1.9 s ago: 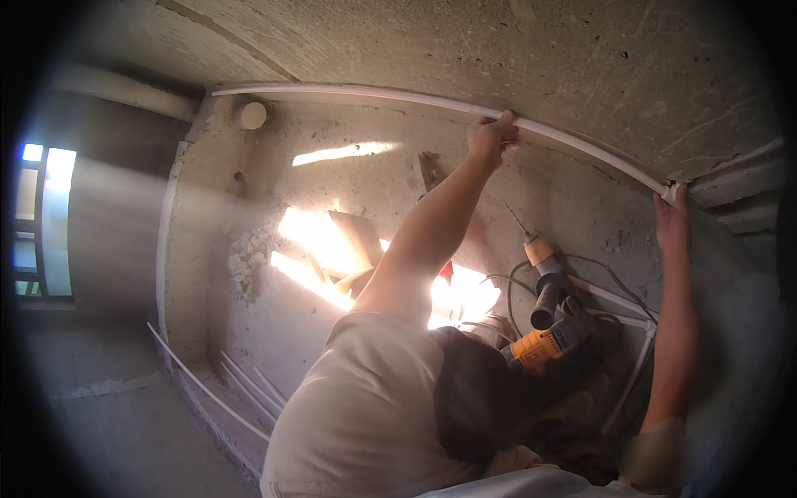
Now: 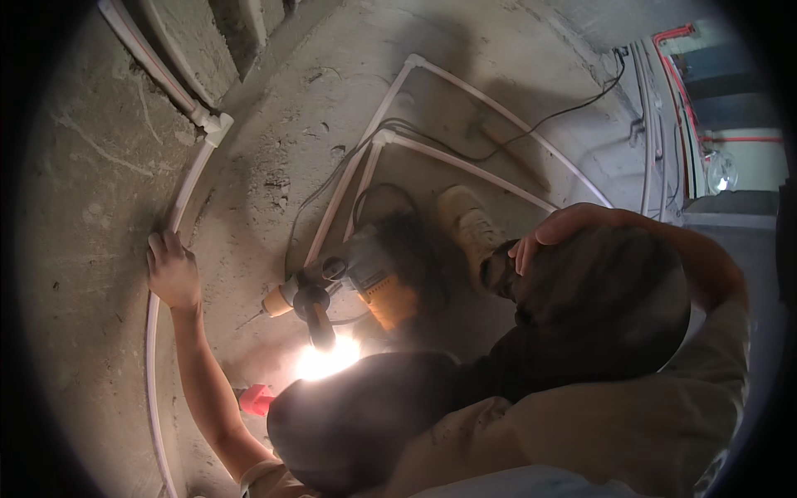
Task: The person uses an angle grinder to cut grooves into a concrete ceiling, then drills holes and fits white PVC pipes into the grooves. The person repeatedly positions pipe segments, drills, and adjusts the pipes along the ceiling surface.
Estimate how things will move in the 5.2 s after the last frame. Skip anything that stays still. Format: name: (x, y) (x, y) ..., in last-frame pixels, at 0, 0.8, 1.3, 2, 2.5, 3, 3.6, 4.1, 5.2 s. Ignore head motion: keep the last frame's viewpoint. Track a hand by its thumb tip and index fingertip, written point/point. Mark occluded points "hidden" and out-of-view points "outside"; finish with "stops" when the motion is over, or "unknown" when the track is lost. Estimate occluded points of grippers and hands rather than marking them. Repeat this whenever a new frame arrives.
white pipe assembly with tee fitting: (199, 164) (195, 173) (201, 173) (194, 171) (196, 163) (181, 175) (180, 194) (91, 226) (180, 484)
left hand: (176, 232)/(171, 241) (177, 242)/(167, 241) (177, 243)/(176, 250) (173, 242)/(170, 235) (167, 247)/(178, 201) (160, 251)/(172, 199) (165, 251)/(165, 224) (135, 292)/(106, 329) outside
right hand: (545, 262)/(514, 273) (562, 277)/(557, 264) (509, 231)/(502, 208) unknown

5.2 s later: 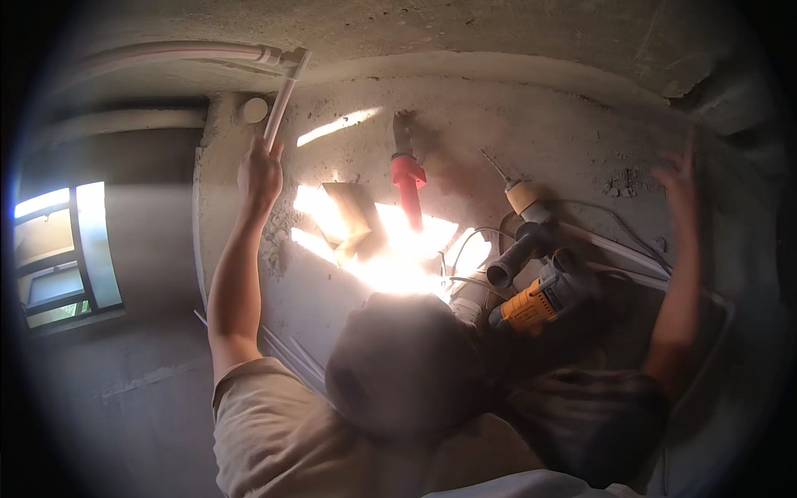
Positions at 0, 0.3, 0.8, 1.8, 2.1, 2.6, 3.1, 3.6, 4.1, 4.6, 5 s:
white pipe assembly with tee fitting: (284, 95) (327, 107) (337, 130) (357, 107) stops
L-shaped white pipe with elbow: (735, 323) (735, 323) (735, 323) (735, 323) (739, 320) (759, 298) (762, 280) (763, 262) hidden hidden hidden
left hand: (278, 141)/(268, 150) (320, 146)/(310, 146) (325, 168)/(322, 157) (629, 248)/(640, 233) (618, 233)/(619, 222) (646, 237)/(651, 225) (664, 195)/(665, 181) (628, 169)/(611, 151) (625, 124)/(608, 118) (611, 155)/(605, 135) (624, 104)/(628, 108)
right hand: (660, 169)/(687, 128) (660, 172)/(687, 130) (658, 177)/(690, 131) (655, 165)/(684, 122) (652, 165)/(680, 120) (647, 155)/(677, 115) (654, 166)/(682, 122) (692, 313)/(689, 309) (719, 394)/(724, 379) (733, 389)/(738, 373) (744, 384)/(748, 370)

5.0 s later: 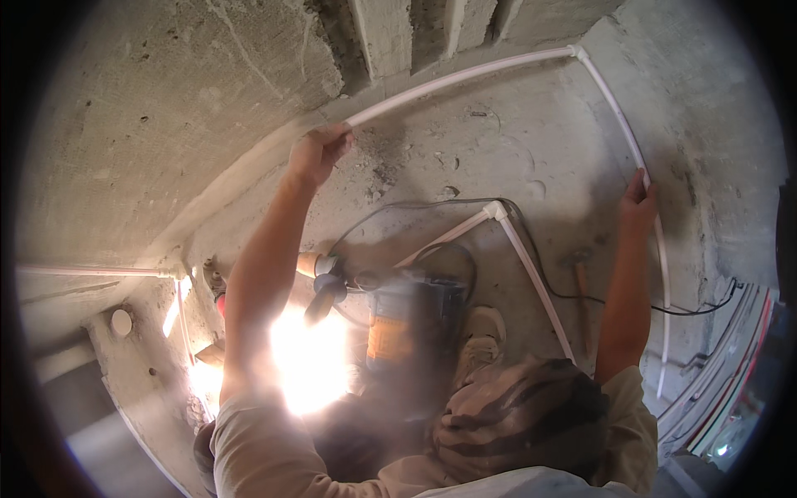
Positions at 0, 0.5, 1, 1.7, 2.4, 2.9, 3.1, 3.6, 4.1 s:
left hand: (336, 127)/(343, 127) (333, 110)/(338, 109) (332, 111)/(335, 108) (324, 110)/(330, 107) (321, 109)/(321, 107) (323, 106)/(321, 105) (324, 107)/(322, 106) (318, 109)/(318, 104) (302, 105)/(304, 104)
right hand: (654, 184)/(645, 174) (649, 171)/(638, 162) (647, 170)/(636, 162) (643, 170)/(634, 164) (640, 169)/(633, 163) (636, 158)/(628, 151) (630, 147)/(623, 140) (626, 141)/(616, 136) (621, 147)/(613, 136)

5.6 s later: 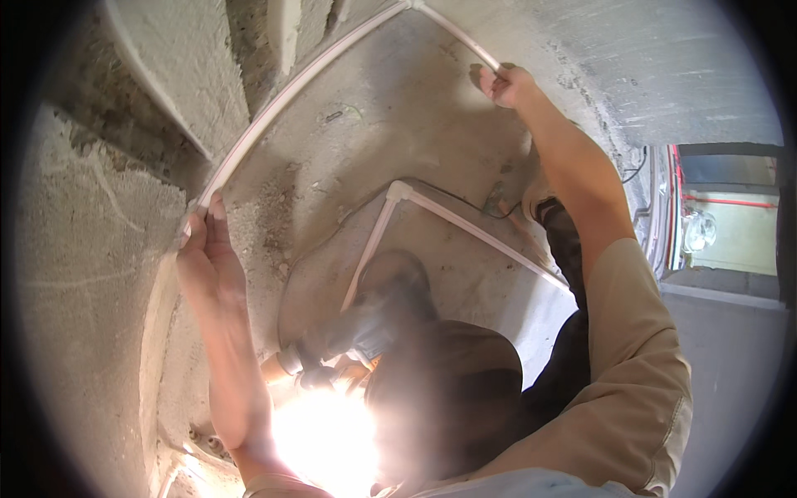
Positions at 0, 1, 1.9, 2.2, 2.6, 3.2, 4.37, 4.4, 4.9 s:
L-shaped white pipe with elbow: (410, 4) (357, 150) stops
orange and grey rotary hammer drill: (371, 330) (371, 330) (381, 331) (391, 331) (391, 339) (412, 329) (399, 262) (397, 263) (416, 222)
left hand: (189, 216)/(203, 206) (224, 246)/(230, 247) (336, 373)/(336, 370) (348, 359)/(349, 366) (356, 361)/(361, 367) (402, 342)/(400, 352) (403, 330)/(405, 320) (406, 330)/(408, 319) (450, 325)/(440, 294)
right hand: (501, 68)/(484, 68) (380, 256)/(383, 243) (354, 335)/(348, 329) (366, 325)/(360, 318) (374, 321)/(361, 314) (404, 321)/(411, 304) (419, 219)/(416, 206) (417, 218)/(415, 206) (442, 160)/(425, 174)

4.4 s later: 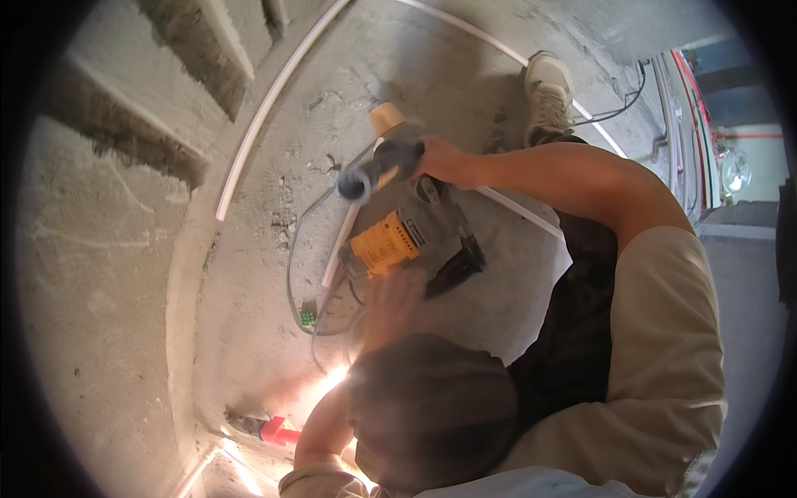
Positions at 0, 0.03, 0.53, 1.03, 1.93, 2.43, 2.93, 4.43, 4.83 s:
orange and grey rotary hammer drill: (401, 224) (400, 225) (373, 169) (313, 190) (367, 121) (377, 104) (358, 105) (366, 102) (359, 95)
left hand: (403, 286)/(403, 275) (409, 288)/(409, 276) (409, 257)/(398, 228) (213, 262)/(244, 221) (304, 195)/(315, 161) (309, 157)/(326, 145) (285, 146)/(306, 132) (298, 146)/(305, 136) (294, 142)/(301, 133)
right hand: (405, 176)/(403, 166) (402, 175)/(403, 166) (410, 115)/(402, 132) (325, 161)/(324, 156) (372, 88)/(374, 83) (386, 75)/(376, 74) (374, 76)/(369, 70) (374, 74)/(368, 72) (362, 70)/(361, 67)

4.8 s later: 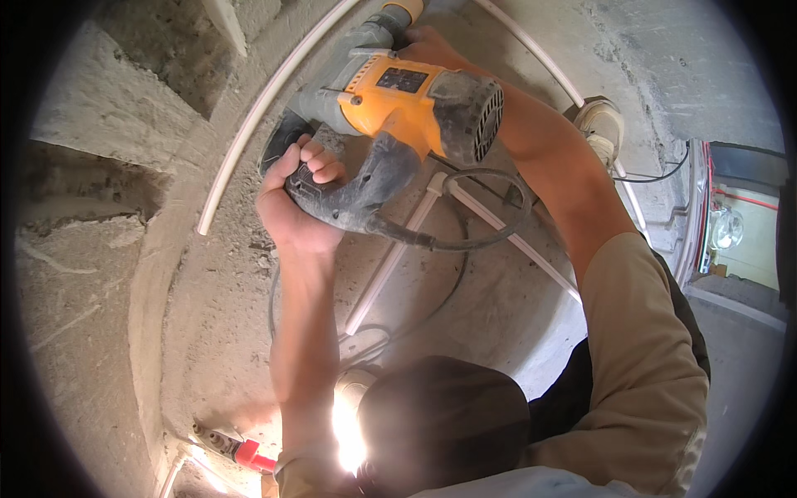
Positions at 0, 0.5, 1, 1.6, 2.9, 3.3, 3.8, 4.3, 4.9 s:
orange and grey rotary hammer drill: (382, 96) (385, 111) (384, 108) (379, 109) (398, 96) (407, 88) (414, 77) (413, 89) (306, 258)
left hand: (290, 156)/(300, 144) (296, 167)/(309, 140) (295, 166)/(305, 149) (295, 160)/(303, 140) (311, 145)/(313, 142) (322, 133)/(321, 135) (329, 121)/(329, 124) (327, 135)/(338, 117) (265, 325)/(268, 300)
right hand: (388, 60)/(387, 56) (399, 68)/(399, 61) (399, 68)/(405, 63) (394, 61)/(398, 61) (403, 51)/(403, 48) (407, 45)/(408, 42) (406, 40)/(404, 36) (406, 51)/(404, 46) (320, 182)/(328, 165)

